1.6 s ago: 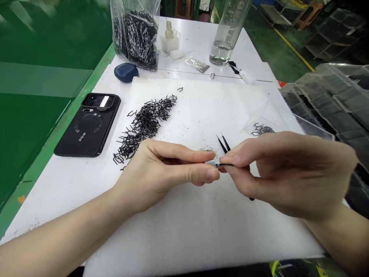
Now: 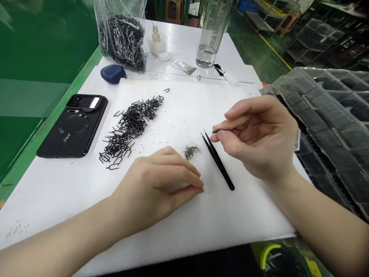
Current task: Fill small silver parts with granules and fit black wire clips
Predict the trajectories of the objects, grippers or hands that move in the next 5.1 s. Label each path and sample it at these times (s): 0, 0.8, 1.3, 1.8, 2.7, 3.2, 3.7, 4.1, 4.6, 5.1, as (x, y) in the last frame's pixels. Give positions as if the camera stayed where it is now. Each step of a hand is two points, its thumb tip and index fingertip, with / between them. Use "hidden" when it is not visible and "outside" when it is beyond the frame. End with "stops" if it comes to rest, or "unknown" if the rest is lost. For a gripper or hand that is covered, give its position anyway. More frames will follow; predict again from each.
black wire clip: (219, 131) (212, 139) (207, 140) (215, 131) hidden hidden hidden hidden hidden hidden
black tweezers: (219, 162) (219, 162) (219, 162) (219, 162) (219, 162) (262, 131) (243, 129) (237, 135) (238, 139) (241, 134)
left hand: (199, 188)/(201, 193) (195, 172)/(208, 147) (179, 162)/(210, 149) (183, 160)/(203, 135) (196, 183)/(203, 179) (198, 184)/(199, 175) (194, 178)/(195, 177) stops
right hand: (216, 135)/(227, 119) (207, 143)/(219, 129) (207, 145)/(212, 138) (213, 137)/(220, 124) (233, 139)/(231, 135) (232, 124)/(214, 125) (210, 146)/(205, 148) (207, 153)/(204, 146) (204, 154)/(202, 151) (204, 154)/(202, 147)

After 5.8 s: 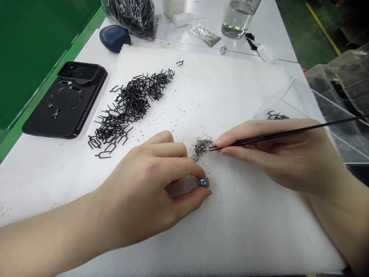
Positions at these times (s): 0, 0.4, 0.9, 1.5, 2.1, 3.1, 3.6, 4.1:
black tweezers: (291, 132) (288, 132) (275, 151) (273, 147) (274, 146) (276, 171) (277, 153) (276, 152)
left hand: (203, 183)/(204, 181) (200, 177)/(203, 174) (201, 179)/(205, 175) (200, 179)/(204, 175) (203, 182)/(205, 176) (202, 176)/(196, 176) (201, 176)/(198, 177) (202, 179)/(202, 177)
right hand: (219, 152)/(218, 144) (227, 160)/(228, 157) (225, 182)/(222, 176) (224, 179)/(221, 173) (225, 176)/(222, 172) (224, 189)/(215, 191) (226, 184)/(220, 175) (226, 184)/(220, 175)

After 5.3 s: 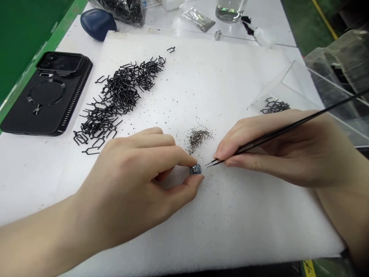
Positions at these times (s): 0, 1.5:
black tweezers: (288, 128) (276, 127)
right hand: (225, 165)/(224, 164) (217, 167)/(214, 165)

